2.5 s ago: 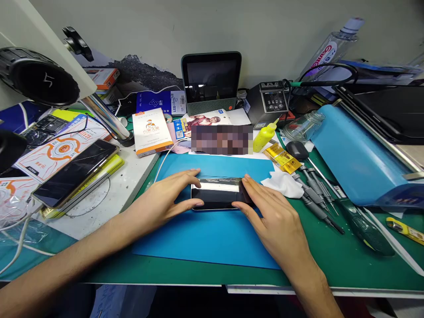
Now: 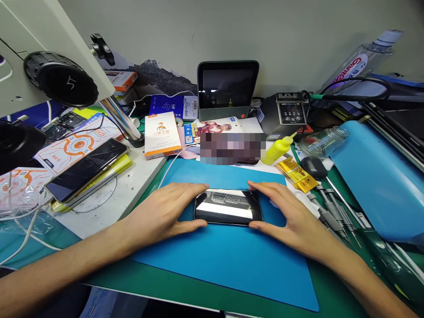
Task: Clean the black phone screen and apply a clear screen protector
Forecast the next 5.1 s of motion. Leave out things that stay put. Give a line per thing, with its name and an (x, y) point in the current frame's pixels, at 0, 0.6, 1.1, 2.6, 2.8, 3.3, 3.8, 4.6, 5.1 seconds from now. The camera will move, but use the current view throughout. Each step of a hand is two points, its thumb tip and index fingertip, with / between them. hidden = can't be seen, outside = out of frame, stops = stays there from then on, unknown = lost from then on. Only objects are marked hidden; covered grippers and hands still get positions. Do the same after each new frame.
left hand: (202, 222)/(207, 188) (204, 223)/(207, 187) (204, 230)/(207, 181) (204, 222)/(205, 188) stops

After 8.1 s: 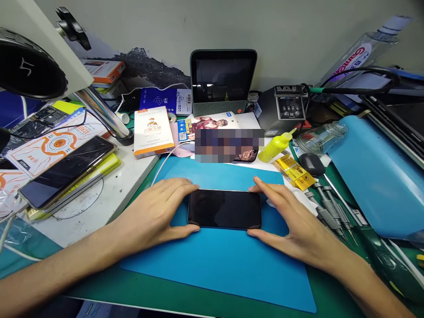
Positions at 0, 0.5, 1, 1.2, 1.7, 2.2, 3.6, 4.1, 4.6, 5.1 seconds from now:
left hand: (195, 222)/(197, 190) (197, 223)/(197, 189) (198, 231)/(196, 193) (193, 233)/(195, 194) (196, 189)/(195, 190) (195, 186)/(194, 189) (198, 193)/(195, 190) stops
right hand: (253, 224)/(255, 178) (251, 225)/(251, 177) (250, 222)/(245, 178) (248, 222)/(244, 178) (249, 223)/(244, 178) (246, 249)/(228, 229) (193, 230)/(203, 193) (198, 275)/(201, 227) (206, 221)/(213, 187) (209, 251)/(213, 208)

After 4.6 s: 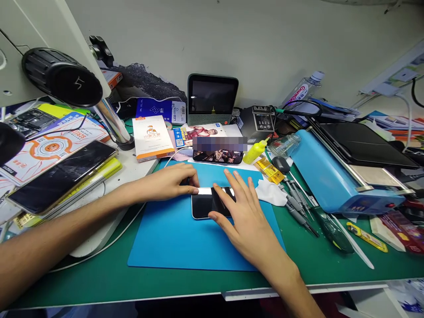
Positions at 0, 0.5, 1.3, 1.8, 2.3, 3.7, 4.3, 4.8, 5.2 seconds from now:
right hand: (209, 212)/(212, 185) (212, 236)/(213, 201) (217, 215)/(220, 185) (232, 217)/(231, 195) (233, 212)/(231, 198) (227, 218)/(226, 191) (236, 217)/(235, 182) (239, 215)/(230, 190) (230, 233)/(219, 205)

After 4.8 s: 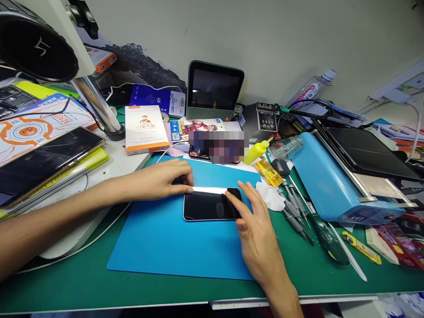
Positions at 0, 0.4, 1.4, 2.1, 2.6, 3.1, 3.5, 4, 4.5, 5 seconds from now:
left hand: (196, 189)/(190, 187) (195, 189)/(190, 187) (198, 230)/(214, 197) (196, 225)/(211, 200) (197, 224)/(211, 200) (197, 223)/(214, 200) (197, 224)/(215, 201) stops
right hand: (234, 220)/(226, 192) (223, 239)/(214, 207) (251, 214)/(241, 204) (257, 225)/(240, 215) (255, 230)/(241, 217) (254, 230)/(241, 216) (254, 230)/(242, 216) (255, 231)/(242, 215) (256, 231)/(242, 216) (255, 230)/(239, 215)

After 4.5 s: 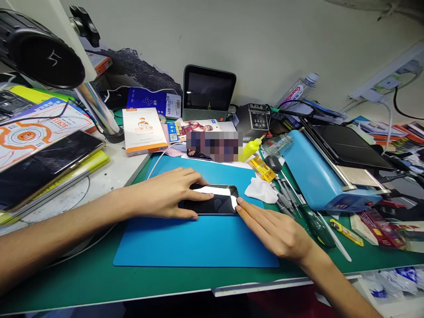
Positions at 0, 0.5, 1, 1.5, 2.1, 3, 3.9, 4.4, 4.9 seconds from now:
right hand: (252, 222)/(238, 208) (251, 220)/(236, 208) (251, 220)/(237, 208) (250, 220)/(238, 208) (248, 219)/(238, 208) (246, 217)/(238, 209) (239, 203)/(237, 181) (234, 205)/(230, 185) (239, 206)/(235, 185)

